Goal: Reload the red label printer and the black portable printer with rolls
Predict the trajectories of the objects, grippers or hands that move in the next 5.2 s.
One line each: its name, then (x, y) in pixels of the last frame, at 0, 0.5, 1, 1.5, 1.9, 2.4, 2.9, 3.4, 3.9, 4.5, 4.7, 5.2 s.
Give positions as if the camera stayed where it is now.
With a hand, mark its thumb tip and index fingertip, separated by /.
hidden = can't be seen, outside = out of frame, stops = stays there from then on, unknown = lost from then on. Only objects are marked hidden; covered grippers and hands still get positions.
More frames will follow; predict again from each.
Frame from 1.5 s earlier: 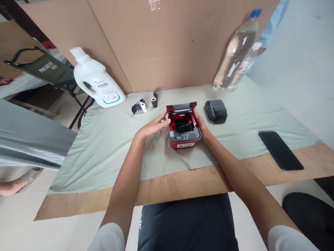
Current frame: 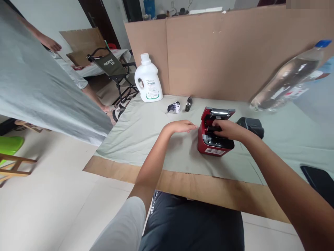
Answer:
black paper roll with white core: (213, 129) (199, 121) (179, 113) (154, 114) (155, 109) (155, 115) stops
black paper roll with white core: (188, 106) (188, 106) (188, 106) (188, 106) (188, 106) (189, 104) (182, 97) (208, 121) (225, 133) (214, 135) (218, 137) hidden
left hand: (199, 128)/(191, 133) (193, 114)/(195, 113) (176, 117)/(176, 113) (158, 117)/(153, 116) (161, 112)/(155, 110) (187, 109)/(189, 104) (180, 95)/(180, 91) (211, 124)/(203, 114) (229, 162)/(223, 164) (224, 140)/(224, 151) (225, 141)/(224, 155) (228, 141)/(230, 154)
right hand: (214, 133)/(213, 130) (197, 125)/(201, 114) (191, 112)/(194, 94) (201, 107)/(205, 91) (178, 135)/(177, 136) (170, 153)/(167, 154) (174, 148)/(176, 151) (220, 124)/(216, 119) (228, 138)/(232, 134) (218, 132)/(216, 130) (236, 119)/(234, 115) (230, 133)/(229, 120)

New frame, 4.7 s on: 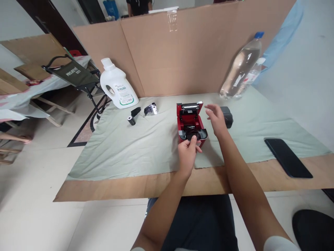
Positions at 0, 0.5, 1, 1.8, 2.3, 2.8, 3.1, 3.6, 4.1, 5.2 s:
black paper roll with white core: (131, 121) (131, 121) (129, 113) (154, 122) stops
white roll with dark paper tail: (152, 109) (152, 109) (152, 109) (152, 109) (152, 109) (152, 109) (153, 106) (143, 114) (146, 131) (146, 131)
left hand: (197, 133)/(199, 146) (198, 133)/(203, 144) (136, 112)/(132, 113) (156, 125)/(154, 120) (157, 121)/(154, 119) (155, 123)/(150, 113) (156, 110)/(154, 101) (148, 117)/(145, 114) (150, 135)/(149, 127) (181, 130)/(178, 119)
right hand: (205, 110)/(204, 106) (203, 124)/(200, 112) (201, 126)/(197, 119) (201, 127)/(198, 117) (201, 127)/(198, 117) (201, 127)/(198, 117) (201, 126)/(198, 117) (201, 126)/(198, 117) (201, 126)/(199, 117) (201, 127)/(200, 114)

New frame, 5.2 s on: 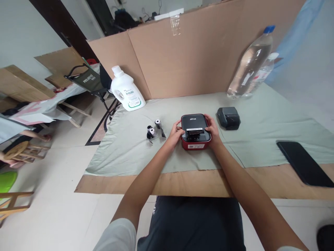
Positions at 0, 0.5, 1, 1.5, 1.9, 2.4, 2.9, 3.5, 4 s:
red label printer: (195, 131) (195, 131) (196, 131) (197, 125) (149, 91) (137, 111) stops
black portable printer: (229, 118) (229, 118) (229, 118) (229, 118) (229, 118) (229, 118) (229, 118) (218, 126) (191, 138)
left hand: (185, 132)/(182, 121) (184, 130)/(182, 121) (184, 129)/(182, 123) (185, 130)/(186, 121) (137, 96)/(141, 94) (129, 113)/(130, 115) (121, 116)/(123, 114) (191, 171)/(197, 158) (191, 176)/(198, 162)
right hand: (204, 129)/(204, 116) (206, 127)/(204, 116) (206, 127)/(204, 118) (197, 139)/(206, 117) (148, 106)/(154, 85) (138, 118)/(141, 108) (160, 117)/(162, 106) (207, 125)/(215, 116) (184, 137)/(193, 128)

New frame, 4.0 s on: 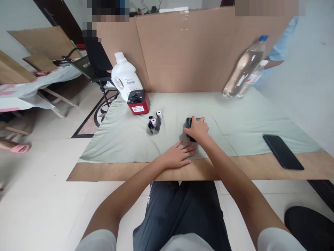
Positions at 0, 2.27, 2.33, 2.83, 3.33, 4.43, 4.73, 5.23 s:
loosely wound black paper roll: hidden hidden hidden hidden (194, 126) (193, 123) (194, 122) (187, 112)
left hand: (192, 163)/(198, 151) (187, 127)/(186, 126) (187, 126)/(186, 126) (185, 127)/(187, 123) unknown
right hand: (185, 128)/(193, 120) (202, 118)/(200, 113) (202, 118)/(200, 113) (203, 118)/(200, 114) (203, 118)/(200, 113) (196, 126)/(194, 123) (196, 125)/(194, 121) (187, 113)/(189, 109)

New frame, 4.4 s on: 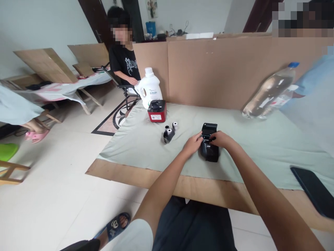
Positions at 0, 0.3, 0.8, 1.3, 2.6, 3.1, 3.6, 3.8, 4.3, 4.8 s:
black paper roll with white core: (175, 126) (175, 126) (175, 126) (175, 126) (175, 126) (175, 126) (177, 124) (186, 126) (203, 143) (201, 145)
loosely wound black paper roll: (208, 139) (209, 139) (205, 128) (183, 141) (148, 129) (155, 127) (148, 132) stops
left hand: (202, 137)/(203, 131) (203, 139)/(203, 133) (199, 132)/(198, 123) (182, 143)/(184, 134) (152, 132)/(148, 125) (159, 126)/(158, 122) (179, 125)/(177, 123) (187, 128)/(187, 122) (204, 150)/(204, 141) (204, 152)/(200, 137)
right hand: (210, 143)/(208, 139) (211, 141)/(209, 137) (206, 129)/(207, 125) (185, 142)/(186, 136) (176, 151)/(175, 148) (176, 152)/(175, 148) (177, 150)/(176, 147) (190, 139)/(189, 136) (204, 145)/(207, 139) (201, 148)/(205, 140)

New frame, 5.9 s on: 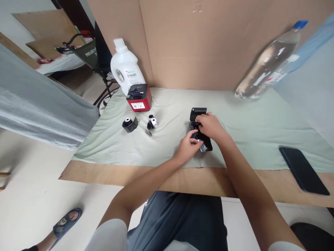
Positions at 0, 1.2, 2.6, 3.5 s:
left hand: (203, 142)/(199, 131) (204, 147)/(205, 146) (190, 137)/(194, 128) (200, 146)/(193, 136)
right hand: (201, 125)/(195, 123) (200, 127)/(198, 123) (206, 128)/(204, 123) (204, 136)/(204, 131)

